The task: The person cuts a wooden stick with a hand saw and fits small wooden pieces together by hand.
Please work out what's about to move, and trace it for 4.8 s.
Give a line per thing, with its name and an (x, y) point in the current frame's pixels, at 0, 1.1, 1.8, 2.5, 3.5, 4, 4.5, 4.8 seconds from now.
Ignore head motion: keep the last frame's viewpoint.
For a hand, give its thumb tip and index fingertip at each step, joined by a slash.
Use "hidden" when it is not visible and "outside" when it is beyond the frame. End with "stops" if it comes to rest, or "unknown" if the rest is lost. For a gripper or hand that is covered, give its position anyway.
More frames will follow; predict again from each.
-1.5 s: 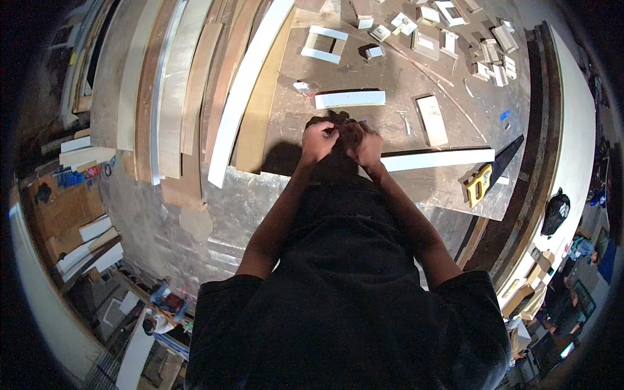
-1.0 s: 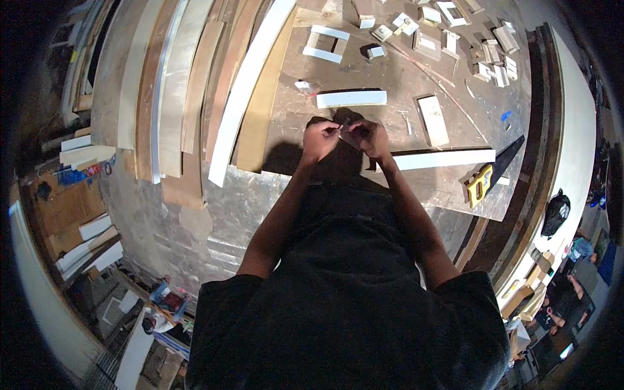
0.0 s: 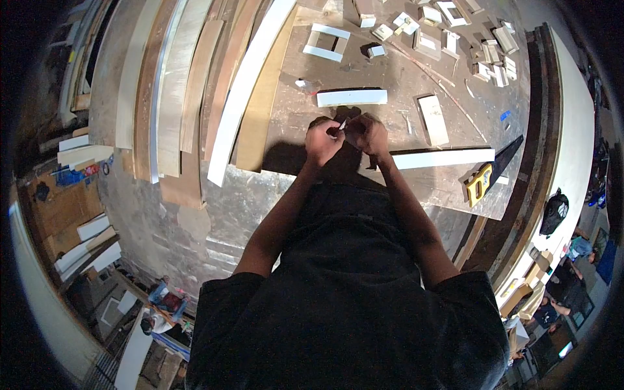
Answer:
short thin wooden piece: (342, 125) (345, 123) (346, 123) (346, 124) (348, 128) (352, 131) (362, 137) (377, 162)
left hand: (342, 132)/(337, 125) (344, 131)/(340, 126) (345, 131)/(341, 127) (344, 131)/(339, 126) (350, 134)/(343, 130) (354, 136)/(349, 132) (359, 149)/(348, 148) (380, 163)/(371, 161)
right hand: (352, 129)/(353, 122) (383, 145)/(388, 140) (392, 148)/(398, 144) (425, 147)/(430, 146) (448, 164)/(450, 161) (492, 146)/(495, 142) (490, 139)/(492, 137) (495, 138)/(494, 137)

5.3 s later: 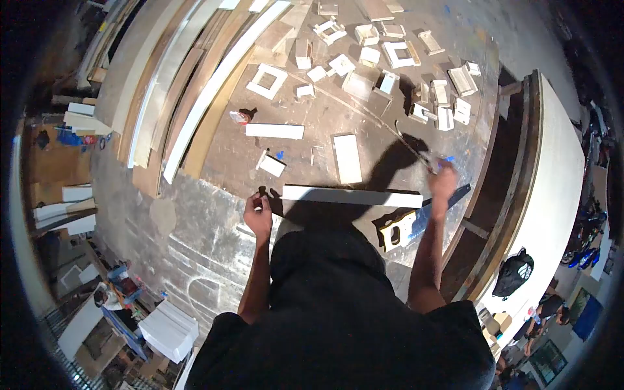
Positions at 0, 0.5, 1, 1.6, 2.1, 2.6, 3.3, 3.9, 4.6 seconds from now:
thin wooden stick: (355, 108) (338, 98) (320, 88) (278, 123) (239, 157) (251, 185) (251, 175) (303, 199) (291, 192)
thin speckled wooden stick: (388, 129) (402, 140) stops
long white plank: (353, 196) (353, 196) (353, 196) (353, 196) (353, 196) (349, 197) (360, 174) stops
short thin wooden piece: (261, 199) (246, 207) (231, 197) hidden hidden hidden hidden hidden hidden
left hand: (264, 197)/(260, 195) (249, 207)/(246, 205) (234, 196)/(231, 193) (228, 150)/(228, 133) (200, 146)/(201, 141) (243, 168)/(240, 166) (233, 153)/(231, 152) (251, 175)/(251, 142) (273, 176)/(276, 161)
right hand: (432, 168)/(436, 158) (357, 119)/(359, 107) (365, 126)/(366, 122) (327, 197)/(328, 194) (299, 215)/(300, 205) (279, 202)/(282, 192) (279, 196)/(284, 186) (292, 238)/(296, 233) (278, 226)/(282, 223)

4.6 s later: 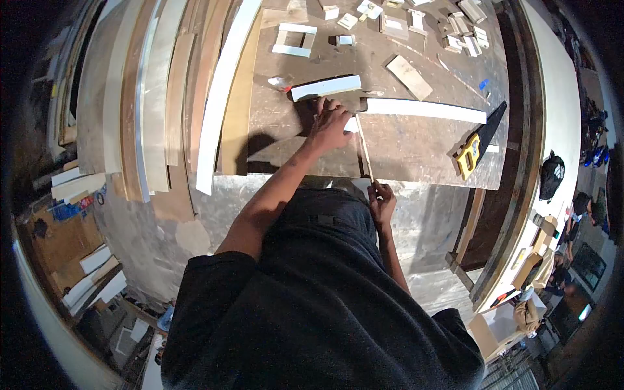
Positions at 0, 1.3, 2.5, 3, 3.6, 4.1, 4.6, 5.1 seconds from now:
thin wooden stick: (365, 148) (365, 148) (365, 148) (365, 147) (365, 148) (366, 150) (391, 167) (457, 165)
left hand: (351, 134)/(350, 116) (353, 137)/(352, 119) (352, 138)/(353, 119) (352, 137)/(353, 118) (353, 138)/(354, 118) (353, 137)/(356, 118) (369, 146)/(375, 139) (381, 161)/(383, 155)
right hand: (371, 188)/(373, 183) (373, 188)/(374, 178) (374, 187)/(375, 175) (374, 186)/(375, 174) (372, 186)/(373, 175) (373, 186)/(373, 175) (408, 203)/(407, 187) (520, 208)/(521, 203)

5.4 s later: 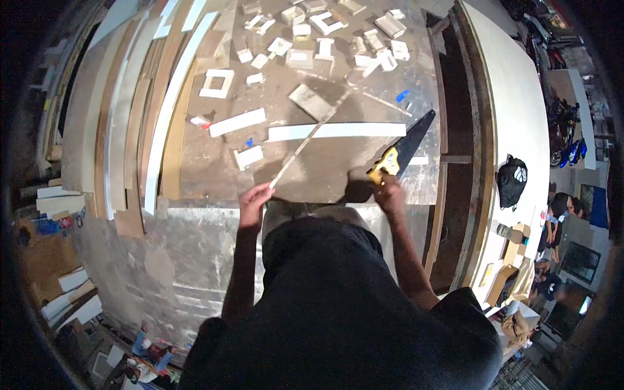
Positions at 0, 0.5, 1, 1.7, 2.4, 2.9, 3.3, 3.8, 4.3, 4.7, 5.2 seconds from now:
hand saw with yellow handle: (403, 150) (420, 150) (500, 208) (491, 174) (466, 157) (446, 158) (475, 163) (487, 176) (486, 218) (480, 230) (448, 170)
thin wooden stick: (312, 135) (385, 124) (448, 170) (465, 161) (474, 174) (473, 178) (477, 170) (476, 169) (471, 176) (474, 172) (476, 165)
left hand: (271, 193)/(272, 186) (324, 194)/(323, 187) (402, 179)/(401, 176) (432, 159)/(434, 158) (442, 168)/(444, 168) (447, 170)/(447, 169) stops
right hand: (376, 186)/(382, 173) (402, 182)/(413, 175) (480, 230)/(485, 225) (495, 206)/(495, 204) (473, 178)/(476, 172) (452, 174)/(458, 167) (487, 173)/(482, 174) (492, 193)/(490, 194) (491, 224)/(488, 226) (482, 235)/(478, 239) (460, 165)/(459, 170)

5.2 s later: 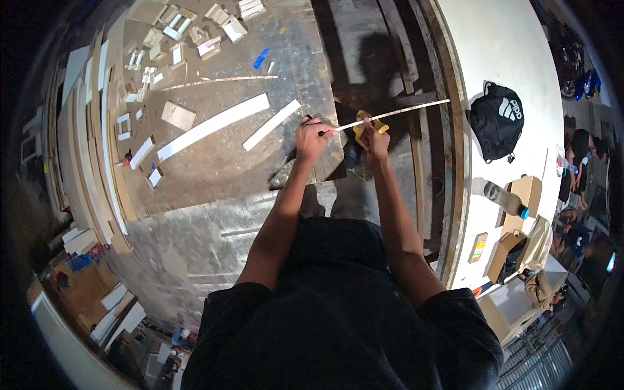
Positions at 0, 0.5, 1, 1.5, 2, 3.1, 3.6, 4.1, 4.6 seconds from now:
hand saw with yellow handle: (365, 125) (371, 129) (372, 134) (415, 214) (361, 154) (349, 132) (346, 129) (351, 123) (356, 123)
thin wooden stick: (391, 113) (391, 122) (395, 126) (393, 124) (390, 123) (394, 118) stops
left hand: (336, 133)/(333, 130) (322, 112)/(323, 107) (325, 109)/(318, 95) (325, 108)/(312, 93) (321, 110)/(312, 94) (330, 107)/(324, 91) (330, 109)/(323, 93) (333, 110)/(326, 93) (335, 108)/(325, 93)
right hand: (366, 118)/(368, 125) (363, 126)/(365, 127) (364, 129)/(365, 131) (422, 242)/(422, 240) (367, 175)/(365, 183) (356, 166)/(358, 166) (354, 160)/(356, 163) (361, 149)/(366, 151) (358, 147)/(359, 157)

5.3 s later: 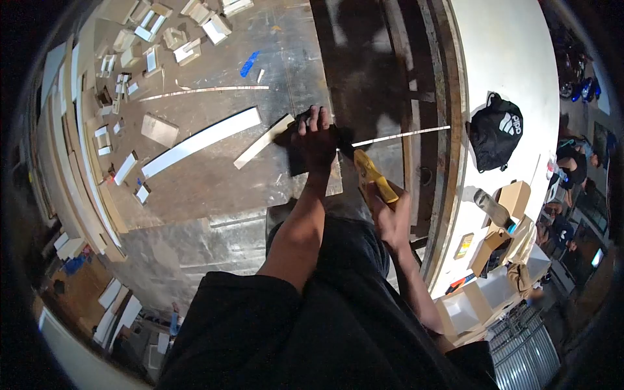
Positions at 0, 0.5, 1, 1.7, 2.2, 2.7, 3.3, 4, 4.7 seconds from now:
hand saw with yellow handle: (360, 161) (359, 165) (349, 161) (354, 160) (359, 169) (354, 170) (354, 167) (352, 150) (351, 161)
right hand: (374, 196)/(370, 189) (366, 196)/(364, 199) (353, 189)/(353, 196) (361, 189)/(359, 195) (362, 200)/(361, 204) (357, 199)/(355, 205) (359, 196)/(357, 204) (357, 172)/(357, 184) (357, 195)/(359, 200)

